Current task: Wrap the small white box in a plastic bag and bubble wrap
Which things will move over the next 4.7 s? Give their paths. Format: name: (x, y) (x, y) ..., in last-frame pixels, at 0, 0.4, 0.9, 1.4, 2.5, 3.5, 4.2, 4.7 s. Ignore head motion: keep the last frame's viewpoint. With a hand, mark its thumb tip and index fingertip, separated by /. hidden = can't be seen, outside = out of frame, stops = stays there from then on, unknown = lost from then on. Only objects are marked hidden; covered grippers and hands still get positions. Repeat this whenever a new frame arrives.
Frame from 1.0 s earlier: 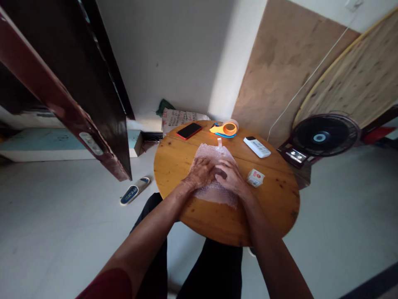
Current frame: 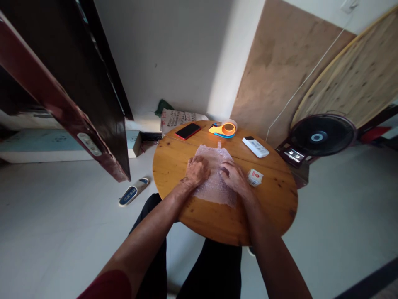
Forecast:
left hand: (210, 170)/(209, 167) (216, 172)/(215, 172) (211, 172)/(209, 169) (211, 171)/(210, 170) (215, 173)/(213, 169) (218, 179)/(218, 174) stops
right hand: (222, 172)/(219, 168) (219, 174)/(216, 169) (221, 173)/(219, 169) (218, 174)/(217, 169) (219, 177)/(213, 173) (230, 187)/(225, 184) (234, 187)/(228, 185) (253, 179)/(262, 167)

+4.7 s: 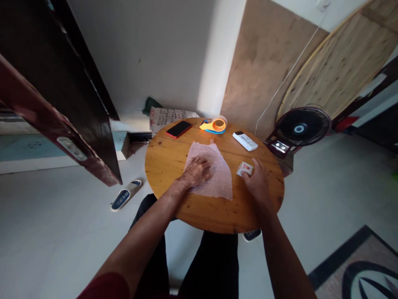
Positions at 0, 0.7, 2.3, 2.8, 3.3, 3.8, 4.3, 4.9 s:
small white box: (245, 170) (248, 168) (199, 172) (219, 160) (212, 161) stops
right hand: (244, 172)/(252, 159) (247, 169)/(250, 161) (202, 176)/(199, 163) (219, 159)/(219, 157) (212, 166)/(213, 155) (213, 168)/(214, 155) (215, 169)/(219, 154) (230, 165)/(226, 163)

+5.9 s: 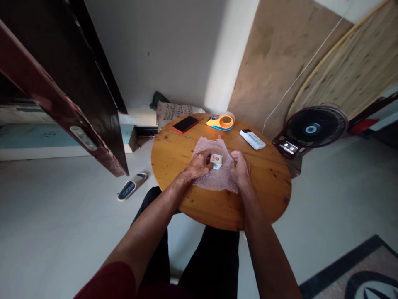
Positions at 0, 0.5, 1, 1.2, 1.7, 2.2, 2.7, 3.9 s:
pink bubble wrap sheet: (215, 166) (213, 166) (213, 166) (213, 166) (213, 166) (215, 156) (214, 156) (216, 161)
left hand: (212, 166)/(217, 159) (212, 167)/(217, 159) (210, 165)/(215, 154) (206, 165)/(209, 153) (208, 184)/(206, 185) (212, 157)/(212, 158) (212, 155)/(212, 156) (216, 162)/(217, 162)
right hand: (233, 163)/(229, 155) (228, 168)/(222, 166) (228, 169)/(222, 168) (228, 169)/(222, 168) (230, 170)/(224, 167) (225, 158)/(224, 161) (224, 161)/(224, 160) (225, 162)/(224, 164)

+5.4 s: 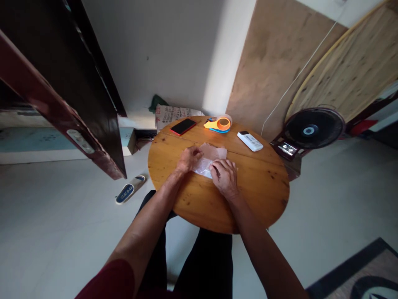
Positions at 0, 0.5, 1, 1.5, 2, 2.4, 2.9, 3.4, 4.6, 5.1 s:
pink bubble wrap sheet: (209, 162) (208, 162) (209, 161) (208, 161) (208, 161) (208, 161) (208, 161) (207, 161) (215, 161) (217, 162)
left hand: (202, 154)/(202, 155) (195, 162)/(190, 160) (196, 162)/(192, 160) (193, 166)/(190, 167) (195, 163)/(198, 157) (196, 164)/(198, 156) (196, 161)/(193, 164) (194, 161)/(194, 159) (209, 161)/(210, 163) (212, 168)/(214, 171)
right hand: (212, 167)/(211, 168) (212, 168)/(210, 168) (212, 168)/(211, 169) (212, 167)/(211, 169) (212, 168)/(211, 169) (212, 167)/(211, 168) (212, 167)/(211, 169) (209, 168)/(208, 166) (210, 172)/(211, 158) (220, 167)/(215, 159)

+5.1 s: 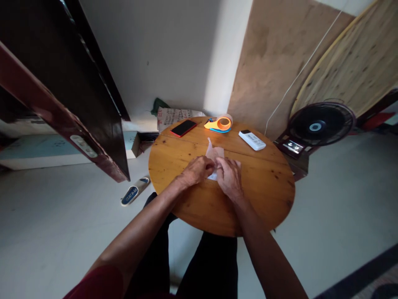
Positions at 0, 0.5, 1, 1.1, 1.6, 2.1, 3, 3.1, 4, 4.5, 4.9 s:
right hand: (220, 168)/(214, 160) (229, 164)/(226, 161) (228, 167)/(230, 173) (229, 167)/(231, 173) (228, 171)/(229, 176) unknown

